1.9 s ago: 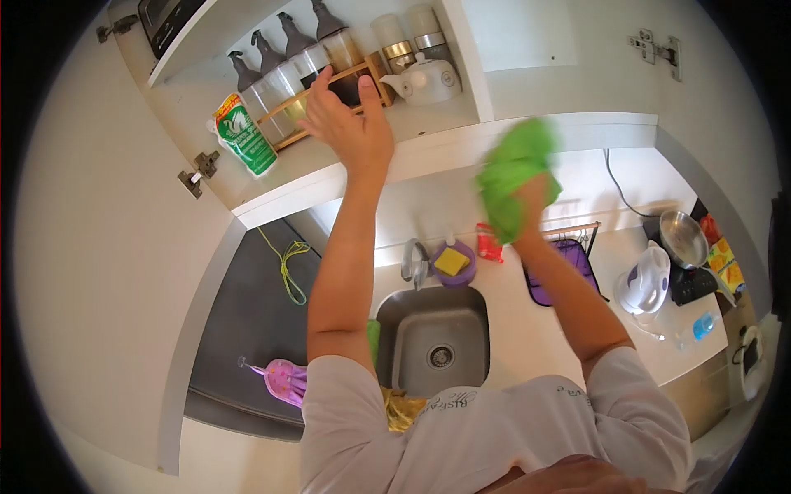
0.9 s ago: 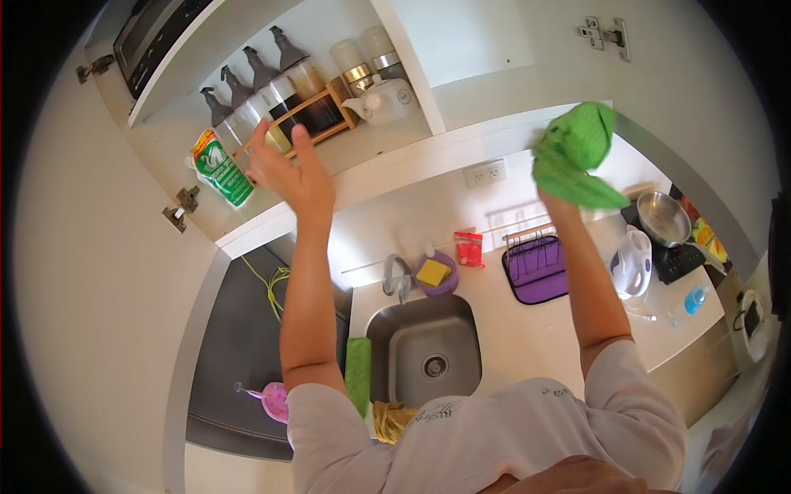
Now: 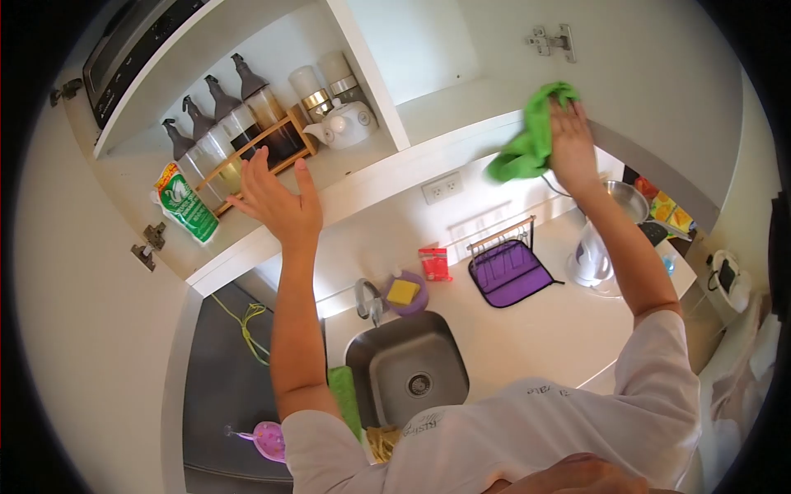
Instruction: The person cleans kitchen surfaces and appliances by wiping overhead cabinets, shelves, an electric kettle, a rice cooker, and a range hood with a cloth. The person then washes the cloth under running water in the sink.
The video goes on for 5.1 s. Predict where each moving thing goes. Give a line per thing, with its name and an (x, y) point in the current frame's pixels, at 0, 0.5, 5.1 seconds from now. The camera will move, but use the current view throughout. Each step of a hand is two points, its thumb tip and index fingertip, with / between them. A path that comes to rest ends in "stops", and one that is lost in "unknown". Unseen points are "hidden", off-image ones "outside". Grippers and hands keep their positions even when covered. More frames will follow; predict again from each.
green cleaning cloth: (535, 136) (674, 205) (582, 325)
right hand: (547, 139)/(543, 109) (686, 223)/(688, 185) unknown

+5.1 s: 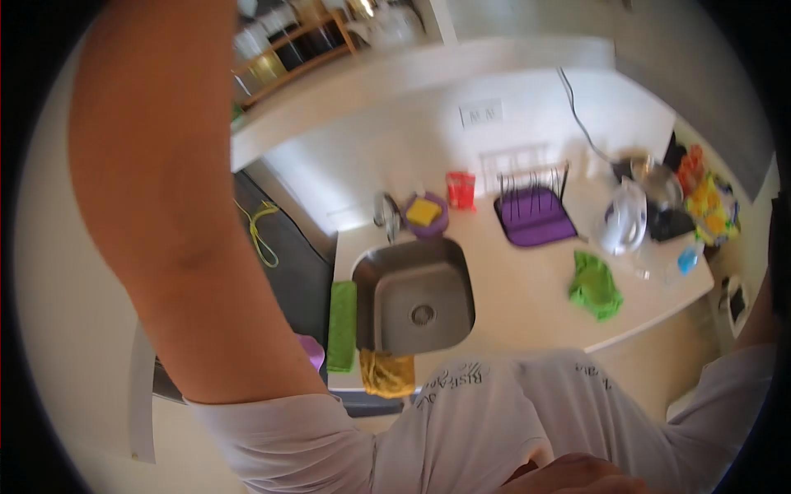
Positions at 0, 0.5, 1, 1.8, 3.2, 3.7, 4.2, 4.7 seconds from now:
black and silver rice cooker: hidden (534, 220) (538, 284) (553, 288) (553, 288) (550, 280) stops
metal lid with black knob: hidden hidden (541, 271) (554, 273) (574, 233) (639, 292) (634, 288) (634, 288)

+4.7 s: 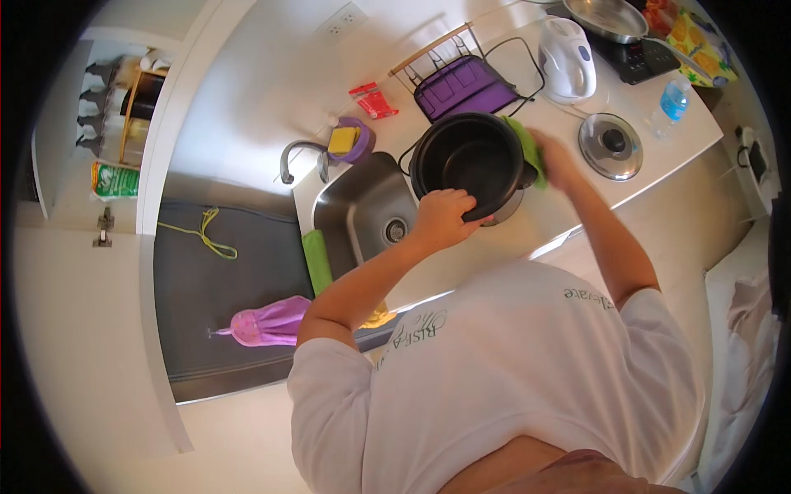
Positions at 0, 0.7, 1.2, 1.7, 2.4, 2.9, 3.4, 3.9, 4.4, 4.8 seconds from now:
green cleaning cloth: (529, 151) (526, 181) (547, 162) (536, 173) (530, 180) (532, 181) (555, 174) (539, 195) (535, 112) (537, 168)
black and silver rice cooker: (470, 167) (469, 161) (474, 160) (477, 163) (484, 156) (482, 154) (471, 165) (495, 149) (484, 146) (477, 139)
left hand: (489, 220)/(467, 214) (492, 214)/(473, 212) (500, 207)/(477, 205) (506, 207)/(484, 208) (510, 198)/(489, 200) (524, 188)/(502, 188) (411, 174)/(418, 175) (460, 191)/(473, 198) (431, 128)/(420, 118) (441, 151)/(431, 123)
right hand: (534, 128)/(524, 128) (522, 150)/(527, 144) (546, 152)/(545, 145) (525, 199)/(526, 184) (532, 175)/(528, 159) (526, 191)/(533, 174) (580, 153)/(563, 143) (550, 160)/(549, 148) (538, 126)/(532, 120) (513, 170)/(523, 154)

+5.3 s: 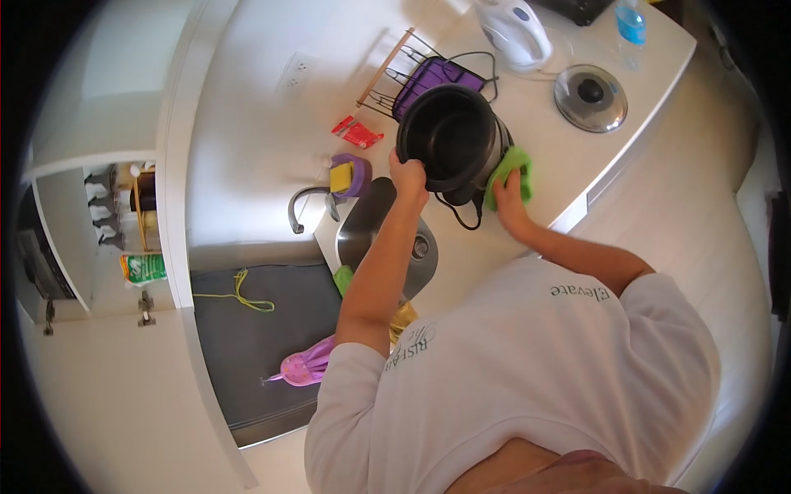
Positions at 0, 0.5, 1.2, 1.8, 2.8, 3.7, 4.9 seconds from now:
green cleaning cloth: (512, 173) (397, 254) (415, 172) (427, 188) (427, 164) (446, 195) (537, 134)
black and silver rice cooker: (452, 141) (393, 179) (469, 129) (484, 125) (500, 107) (462, 115) (455, 122)
left hand: (421, 161)/(404, 141) (391, 232)/(401, 217) (392, 162)/(400, 148) (421, 157)/(422, 144) (417, 135)/(421, 123) (442, 163)/(445, 167) (423, 143)/(408, 141)
right hand: (498, 174)/(510, 157) (415, 250)/(406, 237) (484, 106)/(481, 94) (489, 111)/(483, 93) (506, 112)/(502, 90) (488, 102)/(488, 82) (521, 123)/(521, 110)

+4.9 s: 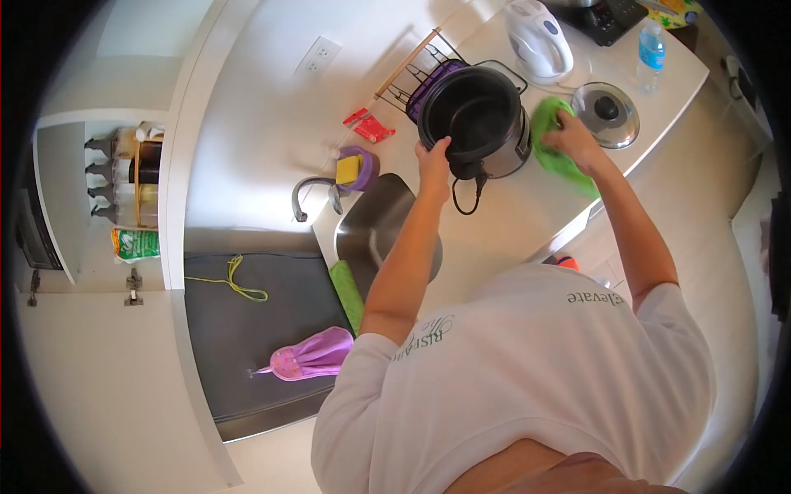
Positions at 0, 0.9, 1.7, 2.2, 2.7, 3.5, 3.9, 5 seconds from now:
green cleaning cloth: (556, 143) (509, 212) (323, 299) (306, 332) (300, 322) (289, 316) (286, 358) hidden
left hand: (443, 140)/(427, 137) (467, 179)/(440, 147) (287, 289)/(292, 261) (281, 330)/(282, 318) (274, 321)/(277, 308) (266, 322)/(266, 306) (255, 347)/(242, 335) (322, 388)/(319, 362)
right hand: (543, 131)/(543, 119) (491, 182)/(479, 183) unknown

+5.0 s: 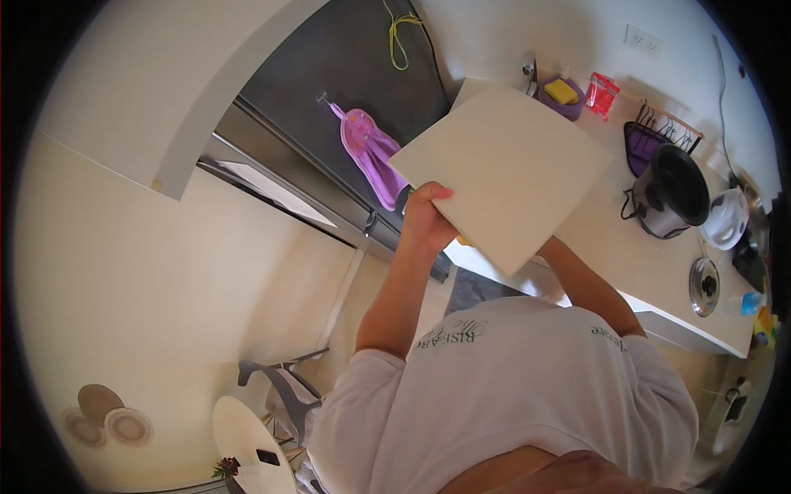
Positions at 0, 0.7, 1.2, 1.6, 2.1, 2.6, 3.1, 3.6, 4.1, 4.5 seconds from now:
green cleaning cloth: hidden (512, 219) (502, 180) (475, 148) (508, 157) (553, 126) (504, 199) (512, 223) (491, 202) (529, 184)
white shelf board: (501, 175) (505, 168) (534, 175) (534, 176) (527, 177) (513, 177) (527, 174) (515, 189) (497, 195) (474, 206)
left hand: (449, 191)/(466, 168) (475, 201)/(482, 197) (502, 200)/(508, 185) (504, 197)/(508, 183) (501, 201)/(504, 184) (489, 204)/(493, 184) (477, 183)/(490, 174) (476, 206)/(487, 206) (458, 222)/(469, 210) (442, 239)/(451, 222)
right hand: (525, 210)/(526, 193) (521, 228)/(508, 210) (508, 178)/(504, 174) (486, 150)/(480, 139) (485, 127)/(479, 120) (558, 89)/(550, 95) (493, 214)/(475, 189) (513, 238)/(494, 218) (486, 213)/(471, 191) (529, 167)/(530, 160)

